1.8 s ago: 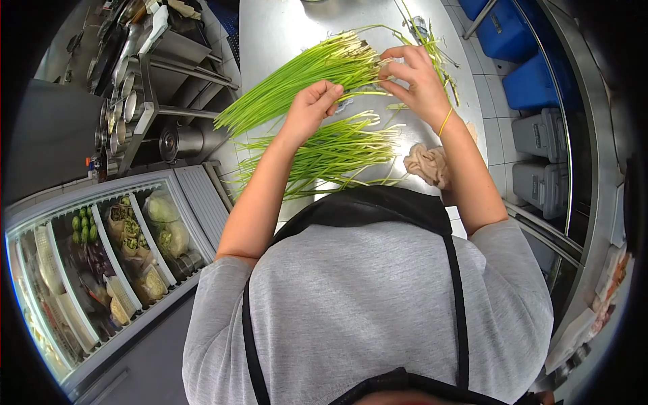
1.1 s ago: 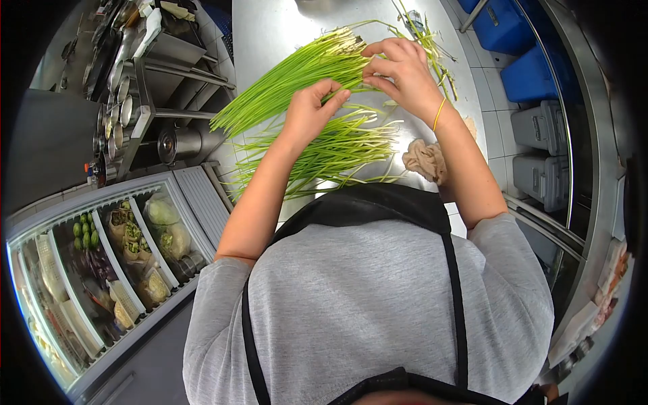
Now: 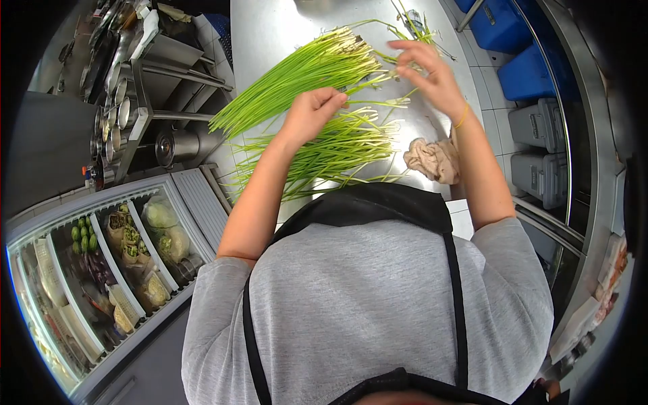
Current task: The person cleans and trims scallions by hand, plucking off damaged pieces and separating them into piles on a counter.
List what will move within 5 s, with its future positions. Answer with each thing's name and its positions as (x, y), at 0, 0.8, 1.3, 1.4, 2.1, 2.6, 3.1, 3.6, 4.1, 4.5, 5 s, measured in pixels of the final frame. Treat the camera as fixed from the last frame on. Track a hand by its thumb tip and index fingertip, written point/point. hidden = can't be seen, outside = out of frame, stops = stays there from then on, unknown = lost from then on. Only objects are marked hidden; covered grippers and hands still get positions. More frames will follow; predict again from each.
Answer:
small bunch of scallions: (334, 98) (330, 100) (322, 99) (319, 98) (326, 97) (330, 96) (318, 96) (322, 90) (317, 89) (326, 92) (331, 90)
left hand: (345, 98)/(345, 108) (340, 98)/(339, 109) (332, 97)/(330, 105) (328, 96)/(328, 104) (336, 92)/(335, 104) (341, 93)/(339, 101) (328, 87)/(330, 99) (331, 79)/(333, 91) (326, 79)/(326, 89) (342, 84)/(339, 92) (350, 83)/(347, 94)
right hand: (395, 77)/(397, 73) (381, 80)/(380, 67) (403, 70)/(408, 64) (417, 67)/(421, 62) (372, 81)/(374, 72) (396, 74)/(400, 69) (422, 58)/(427, 57) (370, 107)/(374, 96) (429, 69)/(426, 59) (365, 95)/(367, 84) (364, 96)/(362, 88)

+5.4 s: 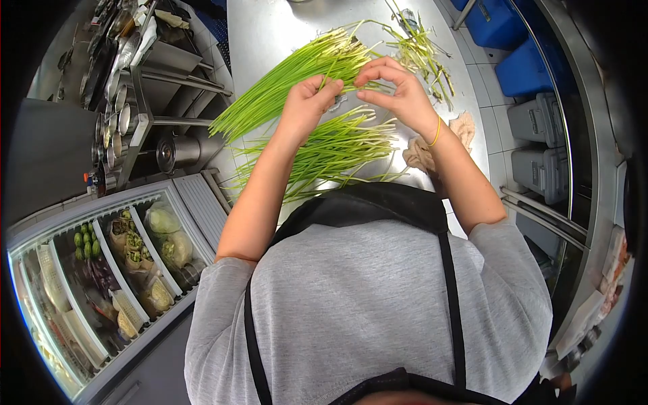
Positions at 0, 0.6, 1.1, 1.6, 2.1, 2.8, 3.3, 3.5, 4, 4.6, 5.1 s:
small bunch of scallions: (325, 89) (322, 89) (311, 91) (310, 94) (312, 97) (314, 104) (318, 141) hidden hidden hidden hidden
small bunch of scallions: hidden hidden hidden hidden hidden hidden hidden hidden (306, 53) (302, 54) (314, 73)
left hand: (341, 82)/(340, 93) (339, 83)/(335, 93) (325, 88)/(322, 99) (322, 90)/(317, 101) (325, 91)/(322, 103) (329, 102)/(327, 112) (337, 153)/(328, 136) (330, 126)/(322, 113) (321, 55)/(315, 47) (314, 47)/(316, 55) (324, 64)/(328, 73)
right hand: (361, 97)/(359, 85) (375, 89)/(366, 75) (462, 50)/(446, 37) (464, 59)/(450, 45) (478, 79)/(474, 77) (357, 107)/(362, 86) (355, 38)/(354, 34) (337, 38)/(333, 32) (353, 41)/(356, 38) (352, 37)/(355, 16) (365, 53)/(372, 36)

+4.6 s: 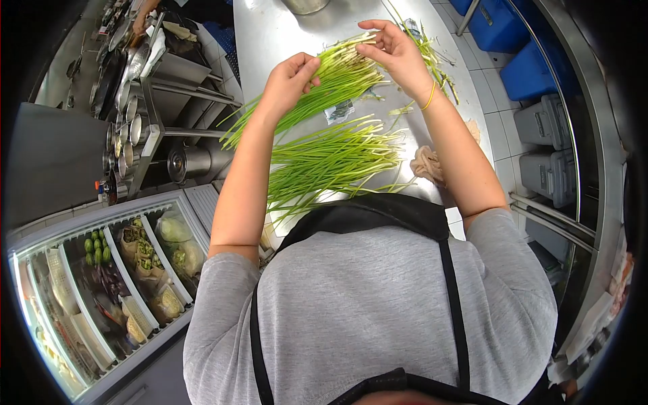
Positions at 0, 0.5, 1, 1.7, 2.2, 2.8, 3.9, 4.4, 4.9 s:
small bunch of scallions: (310, 68) (322, 86) (325, 92) (332, 96) (326, 98) (315, 98) (330, 96) stops
left hand: (320, 61)/(323, 69) (331, 78)/(335, 86) (333, 85)/(332, 93) (344, 93)/(340, 97) (340, 93)/(333, 96) (326, 92)/(324, 100) (347, 94)/(337, 90) (337, 94)/(330, 94) (340, 93)/(332, 92)
right hand: (357, 50)/(359, 29) (370, 66)/(377, 48) (373, 80)/(381, 71) (354, 100)/(358, 93) (384, 95)/(388, 93) (414, 73)/(419, 62) (363, 83)/(361, 75) (422, 62)/(425, 61) (414, 58)/(420, 58)

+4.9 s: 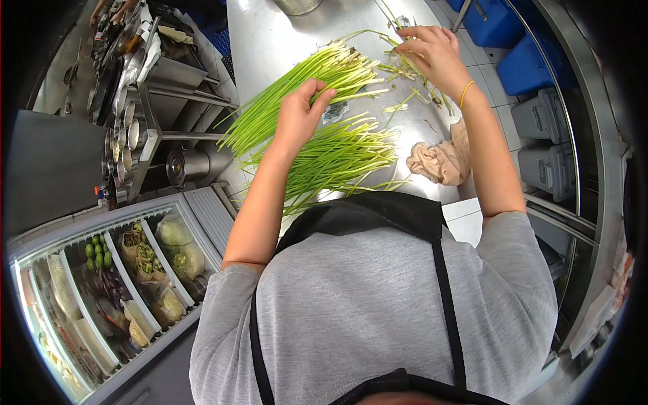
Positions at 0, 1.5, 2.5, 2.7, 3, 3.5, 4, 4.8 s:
small bunch of scallions: (319, 95) (324, 94) (310, 98) (311, 97) (317, 96) (285, 112) (270, 100) (312, 80)
left hand: (334, 92)/(325, 91) (340, 91)/(330, 87) (323, 94)/(316, 97) (324, 93)/(317, 96) (330, 92)/(321, 93) (291, 100)/(295, 109) (274, 85)/(280, 96) (323, 69)/(322, 80)
right hand: (407, 55)/(412, 55) (387, 71)/(385, 58) (417, 55)/(417, 50) (407, 63)/(409, 57) (376, 89)/(375, 82) (412, 61)/(415, 52) (396, 54)/(400, 42) (385, 64)/(386, 60)

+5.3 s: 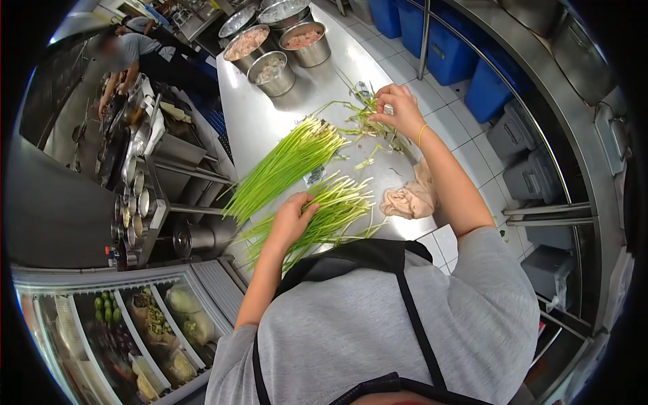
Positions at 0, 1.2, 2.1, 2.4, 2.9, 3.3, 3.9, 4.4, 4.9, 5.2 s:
small bunch of scallions: hidden hidden hidden (275, 148) (266, 142) (287, 137) (292, 143) (292, 148) (293, 154) (297, 156)
left hand: (318, 205)/(310, 199) (364, 161)/(358, 159) (290, 117)/(283, 117) (286, 148)/(278, 147) (277, 141)/(271, 141) (300, 135)/(298, 133) (300, 138)/(302, 142) unknown
right hand: (373, 119)/(383, 111) (384, 122)/(384, 118) (404, 132)/(404, 129) (390, 122)/(384, 116) (366, 119)/(365, 111) (329, 119)/(326, 100) (342, 129)/(342, 106) (354, 118)/(358, 114) (364, 121)/(363, 116) (374, 131)/(373, 128)

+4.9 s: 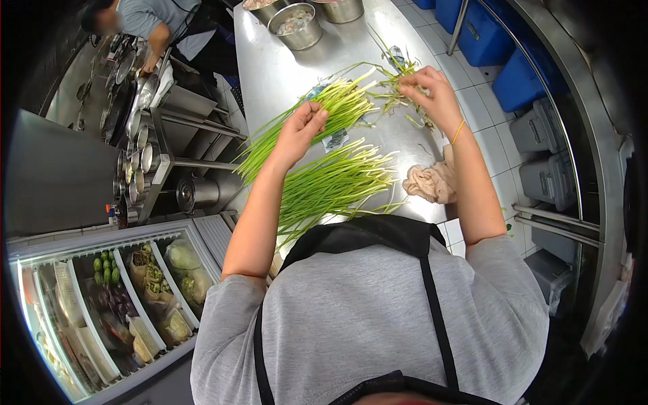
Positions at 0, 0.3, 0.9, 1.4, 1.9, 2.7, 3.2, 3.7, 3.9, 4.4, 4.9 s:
small bunch of scallions: (316, 114) (320, 117) (324, 118) (329, 118) (330, 121) (304, 127) (318, 126) (299, 155) (298, 155) (303, 146) (303, 145)
left hand: (325, 111)/(325, 115) (333, 116)/(332, 116) (339, 119)/(332, 113) (342, 119)/(339, 121) (345, 124)/(338, 118) (315, 122)/(315, 127) (331, 120)/(330, 129) (309, 153)/(308, 160) (305, 148)/(306, 158) (314, 141)/(313, 148) (312, 141)/(316, 148)
right hand: (402, 89)/(400, 84) (409, 102)/(408, 98) (369, 100)/(369, 92) (367, 108)/(366, 103) (362, 111)/(363, 107) (407, 93)/(414, 91) (350, 129)/(351, 121) (392, 113)/(393, 110) (351, 119)/(348, 106) (355, 131)/(353, 122) (406, 82)/(404, 81)

